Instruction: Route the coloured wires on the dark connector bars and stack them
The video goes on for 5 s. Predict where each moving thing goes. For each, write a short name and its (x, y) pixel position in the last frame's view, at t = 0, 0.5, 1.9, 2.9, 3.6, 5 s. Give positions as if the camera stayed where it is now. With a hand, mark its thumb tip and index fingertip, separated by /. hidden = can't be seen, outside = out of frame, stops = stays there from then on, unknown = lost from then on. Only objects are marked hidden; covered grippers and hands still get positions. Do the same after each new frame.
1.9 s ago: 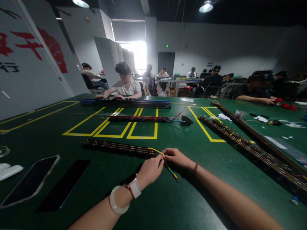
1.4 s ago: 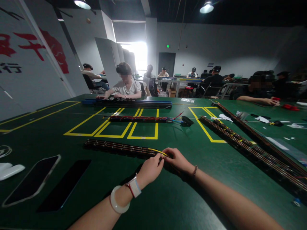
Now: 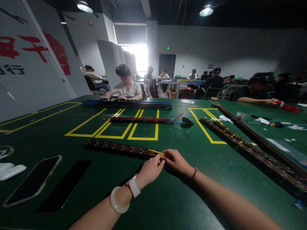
left hand: (164, 161)/(165, 161) (164, 161)/(165, 160) (166, 160)/(167, 159) (166, 160)/(166, 163) (167, 159)/(167, 165) (166, 157)/(162, 168)
right hand: (162, 158)/(161, 157) (162, 158)/(161, 157) (165, 157)/(161, 156) (167, 149)/(166, 150) (166, 152)/(162, 152) (162, 160)/(161, 150)

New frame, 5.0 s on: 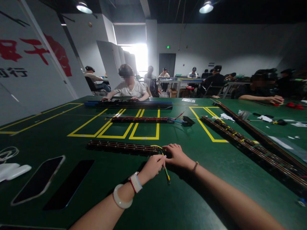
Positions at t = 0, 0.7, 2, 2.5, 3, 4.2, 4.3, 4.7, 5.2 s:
left hand: (167, 155)/(164, 167) (164, 155)/(169, 156) (163, 154)/(168, 157) (165, 154)/(166, 161) (165, 153)/(166, 159) (170, 159)/(164, 168) (170, 159)/(165, 168) (166, 154)/(163, 164) (165, 154)/(167, 158)
right hand: (163, 159)/(162, 149) (166, 154)/(164, 153) (165, 158)/(164, 156) (172, 150)/(166, 147) (170, 151)/(166, 149) (164, 155)/(161, 146) (163, 157)/(160, 146) (163, 155)/(163, 152) (164, 154)/(162, 154)

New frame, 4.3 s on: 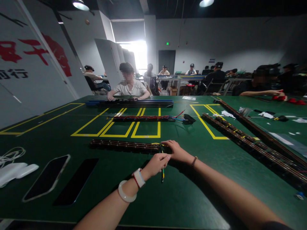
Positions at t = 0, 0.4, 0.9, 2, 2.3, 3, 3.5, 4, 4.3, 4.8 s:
dark connector bar with yellow and green wires: (125, 146) (124, 146) (125, 143) (126, 145) (126, 145) (126, 144) (126, 145) (126, 140) (132, 130) (137, 122)
left hand: (171, 156)/(167, 165) (167, 151)/(165, 162) (167, 151)/(169, 155) (168, 152)/(168, 160) (170, 153)/(170, 161) (165, 157)/(163, 163) (175, 165)/(171, 173) (175, 166)/(171, 173) (174, 165)/(170, 172) (174, 167)/(168, 171)
right hand: (164, 155)/(161, 144) (165, 153)/(164, 150) (165, 151)/(164, 152) (167, 148)/(169, 150) (168, 153)/(166, 153) (167, 150)/(165, 150) (158, 156)/(157, 144) (156, 142)/(158, 137) (158, 131)/(160, 127) (163, 126)/(163, 119)

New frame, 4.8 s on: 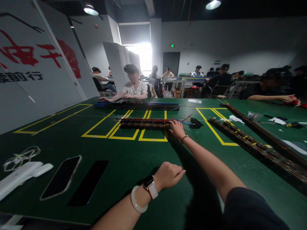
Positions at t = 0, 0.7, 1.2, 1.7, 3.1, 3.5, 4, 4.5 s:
long dark connector bar with red and blue wires: (255, 148) (255, 148) (276, 156) (275, 157) (129, 144) (124, 144) (127, 149) (128, 148)
left hand: (184, 173)/(178, 176) (185, 172)/(179, 178) (185, 172)/(178, 177) (185, 173)/(178, 177) (191, 205)/(186, 204) (193, 197)/(185, 195) (186, 168)/(184, 178) (181, 162)/(183, 167)
right hand: (170, 130)/(170, 122) (272, 161)/(277, 158) (263, 157)/(271, 157) (264, 155)/(270, 158) (128, 147)/(134, 145) (137, 145)/(137, 140) (186, 153)/(185, 152) (179, 160)/(180, 162)

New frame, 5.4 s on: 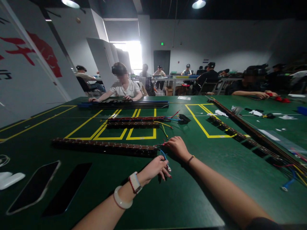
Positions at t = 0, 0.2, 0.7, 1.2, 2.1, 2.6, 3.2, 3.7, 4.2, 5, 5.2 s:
left hand: (171, 160)/(167, 163) (171, 159)/(167, 162) (168, 159)/(167, 162) (166, 162)/(163, 167) (163, 155)/(163, 163) (164, 153)/(166, 157) (164, 152)/(166, 160) (166, 155)/(166, 162) (167, 156)/(166, 165) (164, 159)/(162, 167) (164, 158)/(162, 168)
right hand: (166, 145)/(164, 145) (165, 147)/(164, 146) (166, 147)/(164, 146) (165, 150)/(166, 146) (164, 158)/(164, 157) (164, 157)/(165, 157) (164, 162)/(164, 160) (165, 149)/(165, 149) (167, 149)/(166, 149) stops

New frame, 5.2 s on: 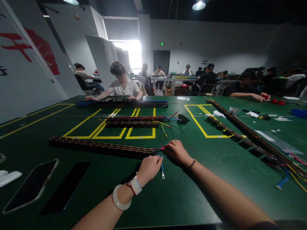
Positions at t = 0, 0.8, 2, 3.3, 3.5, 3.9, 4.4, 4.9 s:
left hand: (163, 158)/(161, 167) (162, 157)/(161, 165) (164, 154)/(163, 162) (166, 156)/(166, 162) stops
right hand: (166, 151)/(165, 149) (161, 164)/(164, 161) (163, 160)/(161, 156) (166, 151)/(161, 147) stops

